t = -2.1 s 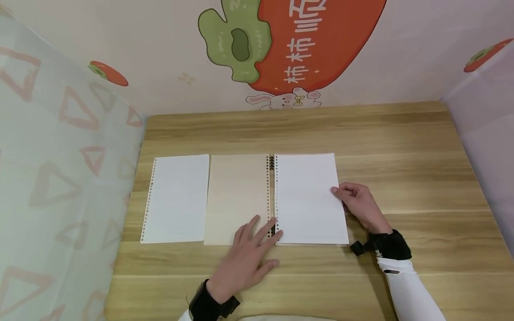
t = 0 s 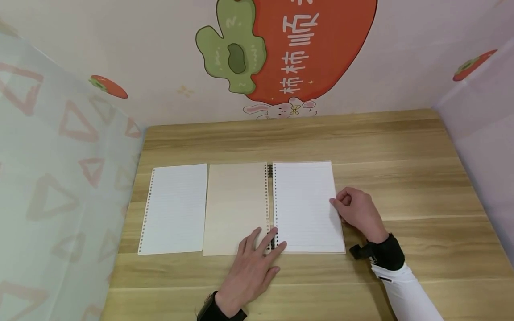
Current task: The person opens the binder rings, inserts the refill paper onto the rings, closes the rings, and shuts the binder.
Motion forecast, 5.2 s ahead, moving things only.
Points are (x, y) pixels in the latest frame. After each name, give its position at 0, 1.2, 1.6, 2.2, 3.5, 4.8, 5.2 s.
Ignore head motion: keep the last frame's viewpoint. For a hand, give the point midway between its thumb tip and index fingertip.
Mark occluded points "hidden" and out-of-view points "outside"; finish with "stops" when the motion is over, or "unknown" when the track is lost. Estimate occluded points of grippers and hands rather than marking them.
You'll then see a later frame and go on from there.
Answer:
white punched refill paper: (307, 207) (316, 202) stops
left hand: (278, 258) (269, 238) (203, 211) (162, 209) (145, 203) (143, 203) (149, 204)
right hand: (332, 203) (330, 186) (274, 185) (233, 193) (191, 231) (190, 197) (191, 201)

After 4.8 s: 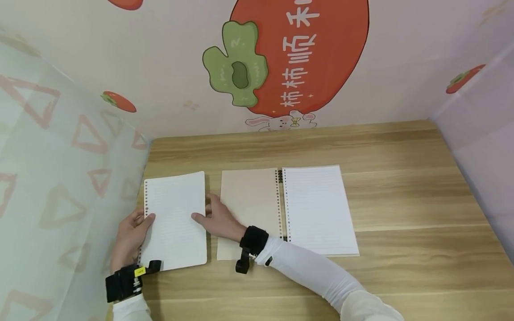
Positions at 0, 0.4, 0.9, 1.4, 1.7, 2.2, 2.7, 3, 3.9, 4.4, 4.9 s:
white punched refill paper: (174, 220) (181, 223) (193, 218) (217, 214) (233, 211) (249, 209) (264, 208) (273, 207) (306, 206) (314, 206) (318, 206)
left hand: (147, 211) (154, 213) (160, 212) (180, 209) (192, 207) (209, 206) (224, 205) (229, 206) (257, 209) (271, 200) (282, 194)
right hand: (194, 205) (195, 209) (206, 203) (231, 196) (246, 196) (264, 195) (282, 201) (288, 198) (321, 199) (331, 197) (334, 197)

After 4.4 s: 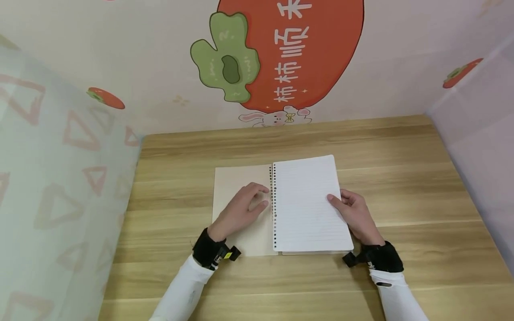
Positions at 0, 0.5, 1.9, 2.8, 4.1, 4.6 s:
left hand: (264, 198) (275, 192) (280, 194) (276, 198) (286, 260) (285, 259)
right hand: (325, 194) (329, 195) (330, 195) (328, 195) (330, 198) (338, 205)

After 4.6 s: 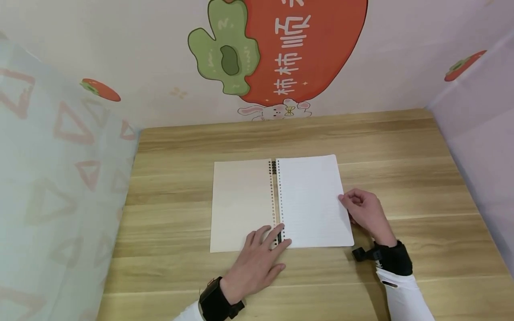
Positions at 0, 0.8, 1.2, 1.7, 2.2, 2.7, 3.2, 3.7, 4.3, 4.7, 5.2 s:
left hand: (284, 254) (284, 255) (283, 250) (265, 209) (263, 180) (264, 166) (264, 163) (265, 165) (266, 163) stops
right hand: (338, 200) (340, 203) (339, 197) (325, 179) (299, 172) (285, 165) (278, 162) (276, 163) stops

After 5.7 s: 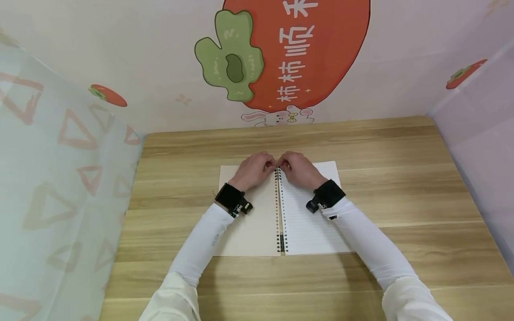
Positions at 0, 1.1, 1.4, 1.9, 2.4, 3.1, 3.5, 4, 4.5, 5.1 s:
left hand: (272, 168) (271, 168) (271, 168) (269, 172) (269, 177) (271, 181) (271, 181) (271, 181) (270, 181) (264, 195)
right hand: (276, 167) (275, 167) (275, 167) (279, 171) (280, 177) (278, 181) (277, 180) (276, 180) (278, 180) (290, 196)

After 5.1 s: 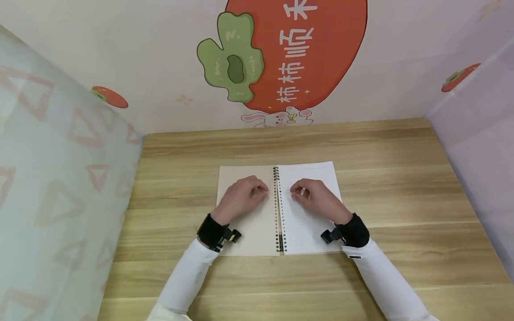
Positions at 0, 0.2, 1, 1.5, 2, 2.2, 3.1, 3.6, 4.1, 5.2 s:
left hand: (263, 194) (263, 200) (271, 232) (273, 238) (273, 239) (273, 238) (274, 236) (274, 236) (274, 237) (272, 254)
right hand: (289, 195) (290, 201) (287, 231) (284, 237) (282, 239) (281, 238) (279, 236) (279, 236) (279, 236) (282, 252)

